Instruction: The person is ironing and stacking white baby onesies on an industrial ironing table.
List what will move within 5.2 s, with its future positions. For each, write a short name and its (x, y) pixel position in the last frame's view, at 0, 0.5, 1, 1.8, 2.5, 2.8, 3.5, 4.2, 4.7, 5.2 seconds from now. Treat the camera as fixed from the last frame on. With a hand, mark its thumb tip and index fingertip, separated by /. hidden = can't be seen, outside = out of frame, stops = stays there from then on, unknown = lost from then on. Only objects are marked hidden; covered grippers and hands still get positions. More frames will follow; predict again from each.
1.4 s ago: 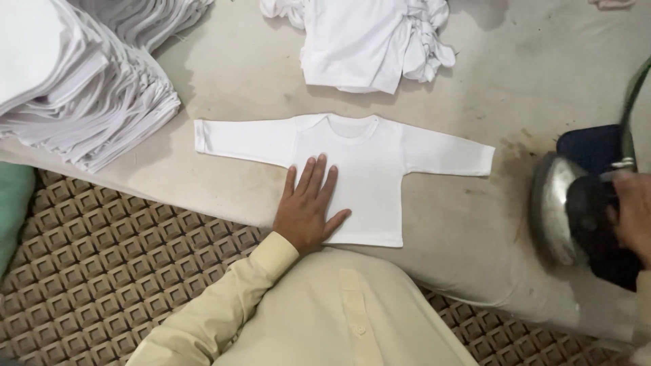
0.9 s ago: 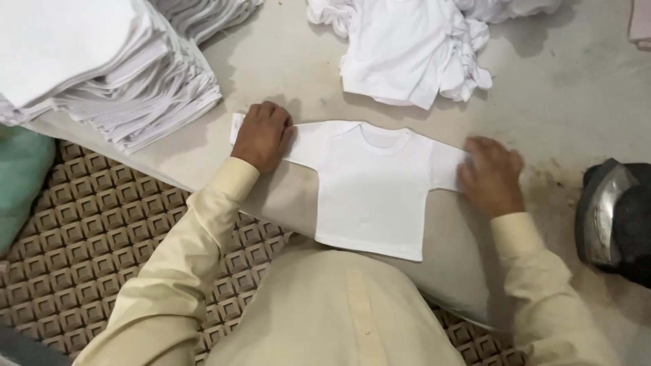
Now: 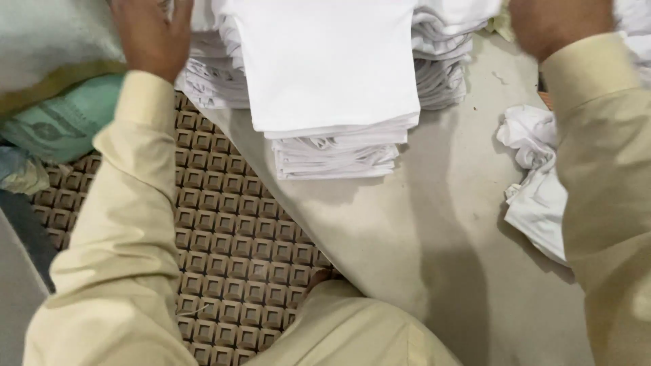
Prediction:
white long-sleeved baby shirt: (328, 51) (341, 71) stops
white long-sleeved baby shirt: (544, 198) (544, 198) (569, 196) (497, 328) (517, 329) (582, 334) (568, 296) (471, 320) (471, 328) (473, 331)
left hand: (187, 1)/outside (271, 174)/(276, 174) (501, 305)/(508, 298) outside/(496, 360) (502, 342)/(519, 329) (518, 359)/outside (489, 349)/(504, 342) (472, 243)/(463, 234) (445, 249)/(429, 242) (428, 233)/(411, 235)

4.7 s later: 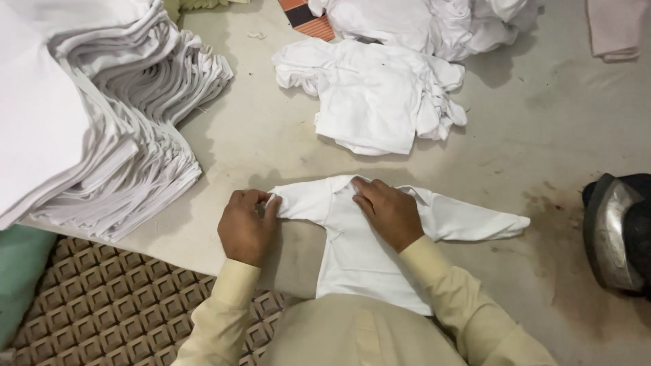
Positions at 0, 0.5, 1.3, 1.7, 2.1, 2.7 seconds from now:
left hand: (276, 199)/(265, 201) (253, 195)/(246, 206) (234, 198)/(233, 204) (267, 210)/(259, 207) (262, 198)/(257, 200) (264, 205)/(251, 212)
right hand: (358, 199)/(354, 186) (362, 185)/(366, 187) (349, 202)/(342, 191) stops

